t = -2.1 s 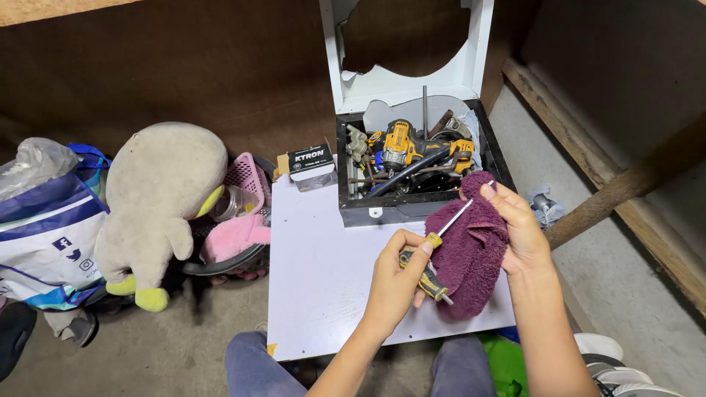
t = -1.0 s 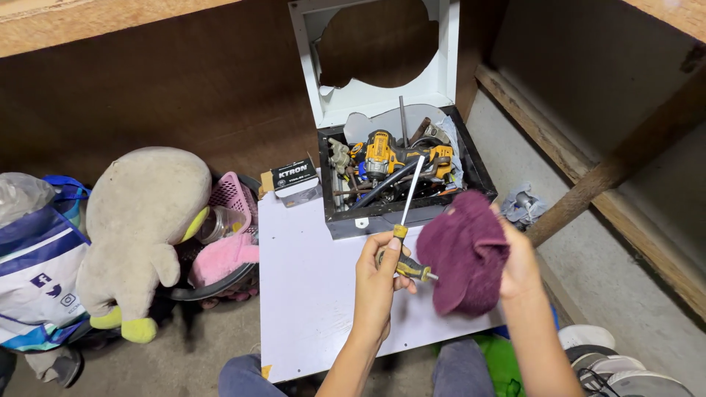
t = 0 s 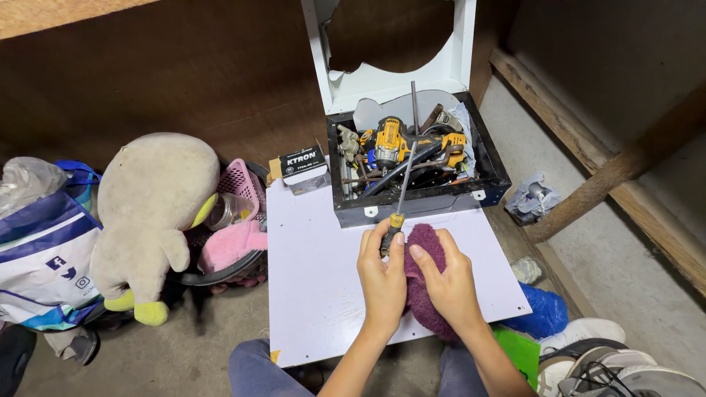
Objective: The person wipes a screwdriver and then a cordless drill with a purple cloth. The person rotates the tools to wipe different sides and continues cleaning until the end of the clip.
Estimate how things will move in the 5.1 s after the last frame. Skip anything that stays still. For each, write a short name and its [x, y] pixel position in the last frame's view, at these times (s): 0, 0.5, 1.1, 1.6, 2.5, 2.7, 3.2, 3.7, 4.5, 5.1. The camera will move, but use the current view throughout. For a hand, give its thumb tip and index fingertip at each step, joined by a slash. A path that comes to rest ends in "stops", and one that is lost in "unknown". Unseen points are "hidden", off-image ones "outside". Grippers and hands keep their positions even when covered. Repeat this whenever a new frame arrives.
yellow and black T-handle screwdriver: [395, 224] [379, 222] [413, 229] [396, 228] [403, 246] [404, 244] [419, 256] [415, 255] [418, 259] [420, 263]
purple cloth: [422, 278] [443, 277] [431, 311] [431, 280] [440, 280] [458, 275] [437, 283] [428, 257] [433, 269] [433, 271]
left hand: [401, 234]/[397, 219] [389, 231]/[385, 218] [417, 238]/[414, 221] [403, 236]/[406, 237] [409, 258]/[408, 238] [408, 256]/[405, 238] [419, 267]/[418, 245] [415, 273]/[414, 251] [415, 292]/[419, 257] [418, 275]/[417, 252]
right hand: [416, 251]/[420, 244] [487, 236]/[471, 227] [443, 242]/[429, 246] [435, 251]/[437, 256] [454, 233]/[444, 235] [495, 212]/[480, 208] [438, 223]/[431, 230] [432, 246]/[429, 243] [434, 229]/[430, 240] [439, 233]/[432, 236]

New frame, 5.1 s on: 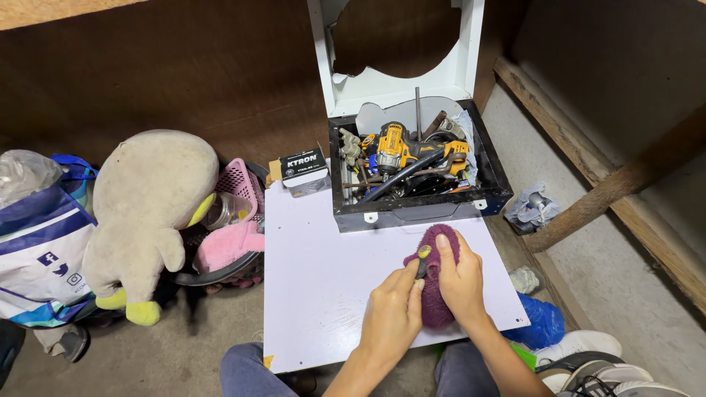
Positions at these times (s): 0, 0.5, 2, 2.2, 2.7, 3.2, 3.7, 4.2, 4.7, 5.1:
yellow and black T-handle screwdriver: [421, 269] [405, 264] [396, 256] [401, 258] [399, 260] [398, 279] [404, 254] [409, 243] [414, 280] [403, 272]
purple cloth: [434, 278] [435, 286] [427, 283] [438, 278] [441, 260] [439, 287] [423, 302] [417, 324] [420, 322] [421, 318]
left hand: [418, 281]/[418, 258] [402, 276]/[401, 255] [403, 266]/[403, 246] [404, 267]/[401, 244] [400, 270]/[409, 254] [392, 247]/[410, 245] [418, 260]/[413, 244] [421, 250]/[411, 236] [414, 238]/[412, 224] [397, 231]/[401, 224]
right hand: [441, 239]/[434, 242] [480, 242]/[461, 237] [444, 255]/[442, 246] [455, 252]/[443, 247] [445, 255]/[446, 245] [461, 253]/[444, 246] [416, 271]/[403, 267] [418, 270]/[411, 253] [432, 256]/[417, 262] [410, 295]/[409, 291]

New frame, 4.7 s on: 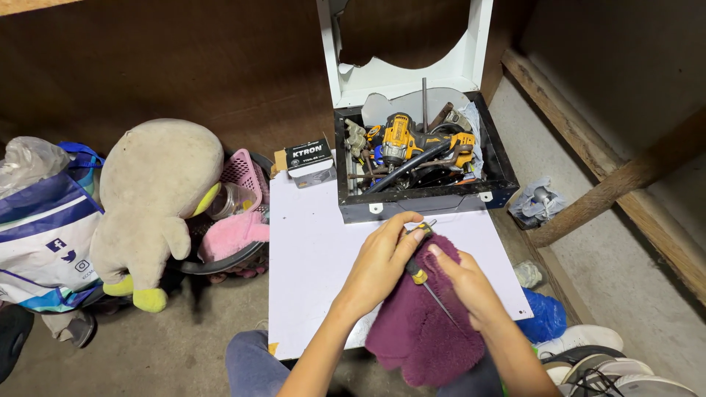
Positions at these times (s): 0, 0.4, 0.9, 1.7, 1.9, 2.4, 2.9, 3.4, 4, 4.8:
yellow and black T-handle screwdriver: [418, 275] [407, 267] [413, 266] [375, 229] [387, 236] [439, 256] [438, 259] [439, 247] [434, 260] [441, 239]
purple cloth: [422, 318] [424, 314] [431, 327] [448, 298] [430, 289] [454, 276] [460, 265] [467, 263] [440, 291] [430, 308]
left hand: [418, 233]/[417, 219] [402, 226]/[406, 219] [428, 228]/[425, 224] [356, 192]/[362, 202] [364, 210]/[370, 215] [424, 257]/[409, 257] [419, 257]/[409, 260] [404, 249]/[411, 255] [427, 260]/[418, 260] [416, 258]/[415, 249]
right hand: [436, 252]/[421, 258] [413, 290]/[412, 287] [423, 277]/[417, 277] [458, 260]/[450, 258] [452, 258]/[439, 248] [474, 235]/[468, 225] [489, 217]/[479, 212] [533, 226]/[501, 217] [452, 250]/[436, 250] [454, 247]/[432, 243]

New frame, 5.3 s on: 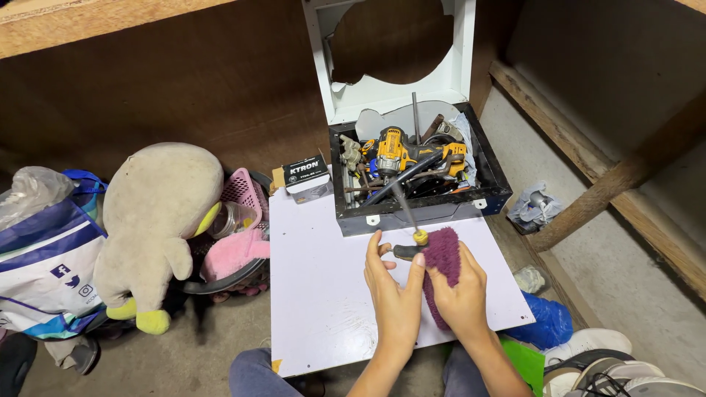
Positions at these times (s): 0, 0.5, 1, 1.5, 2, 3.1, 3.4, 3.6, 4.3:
yellow and black T-handle screwdriver: [420, 238] [389, 252] [393, 261] [403, 269] [390, 272] [410, 280] [415, 282] [420, 286] [444, 254]
purple cloth: [441, 268] [436, 282] [434, 295] [443, 287] [440, 287] [434, 281] [445, 319] [464, 268] [461, 277]
left hand: [419, 259]/[382, 235] [374, 244]/[395, 243] [377, 253]/[398, 252] [389, 256]/[407, 261] [373, 258]/[389, 264] [385, 243]/[405, 266] [399, 244]/[419, 271] [412, 243]/[422, 276] [442, 277]/[435, 259]
right hand: [431, 262]/[434, 246] [470, 248]/[454, 237] [450, 251]/[439, 243] [450, 251]/[445, 240] [432, 271]/[437, 255] [441, 253]/[443, 252] [438, 257]/[440, 271] [471, 238]/[462, 236] [462, 237]/[455, 232]

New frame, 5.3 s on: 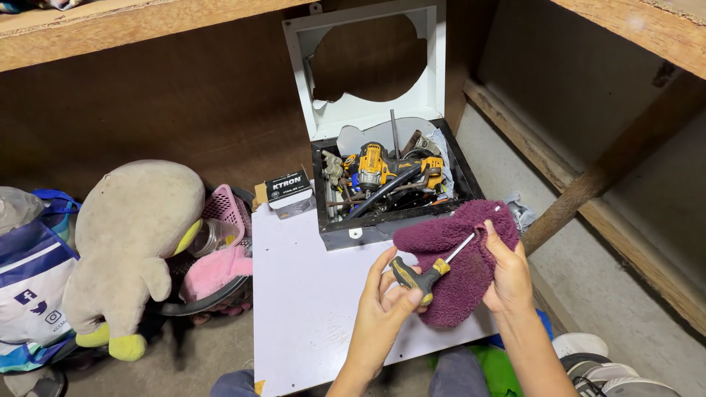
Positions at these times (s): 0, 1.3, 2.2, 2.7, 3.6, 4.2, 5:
yellow and black T-handle screwdriver: [439, 268] [524, 145] outside [669, 5] hidden hidden hidden
purple cloth: [461, 260] [636, 205] outside outside [413, 232] [405, 243] [398, 251]
yellow and black cordless drill: [390, 168] [390, 168] [390, 168] [390, 168] [390, 168] [385, 163] [392, 148]
left hand: [417, 291]/[389, 246] [510, 174]/[502, 153] [637, 13]/outside [626, 20]/outside [322, 204]/[324, 200] [381, 175]/[355, 170] [387, 169]/[360, 154]
right hand: [491, 223]/[477, 213] [669, 151]/[653, 148] outside outside [411, 197]/[417, 185] [405, 215]/[414, 206] [400, 229]/[409, 218]

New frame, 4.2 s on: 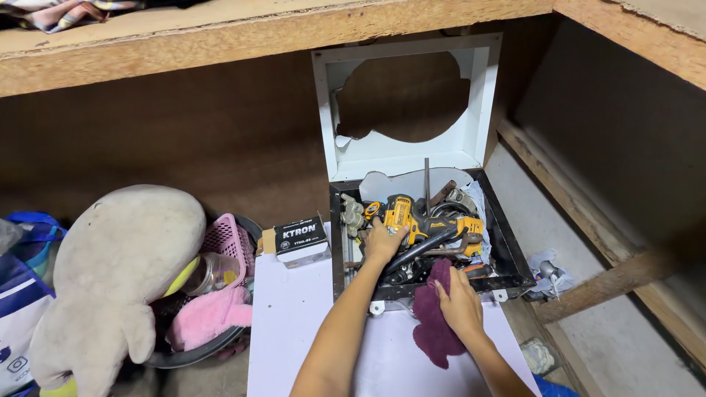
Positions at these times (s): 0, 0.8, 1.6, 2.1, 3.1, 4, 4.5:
purple cloth: [435, 315] [427, 326] [442, 374] [502, 385] outside outside outside
yellow and black cordless drill: [416, 224] [430, 219] [433, 361] outside outside outside outside
left hand: [407, 229]/[377, 219] [417, 229]/[386, 209] [391, 342]/[370, 283] outside/[373, 372] outside/[374, 381] outside outside
right hand: [436, 282]/[446, 270] [430, 298]/[440, 284] [440, 315]/[446, 293] [530, 345]/[529, 338] outside/[413, 391] outside outside

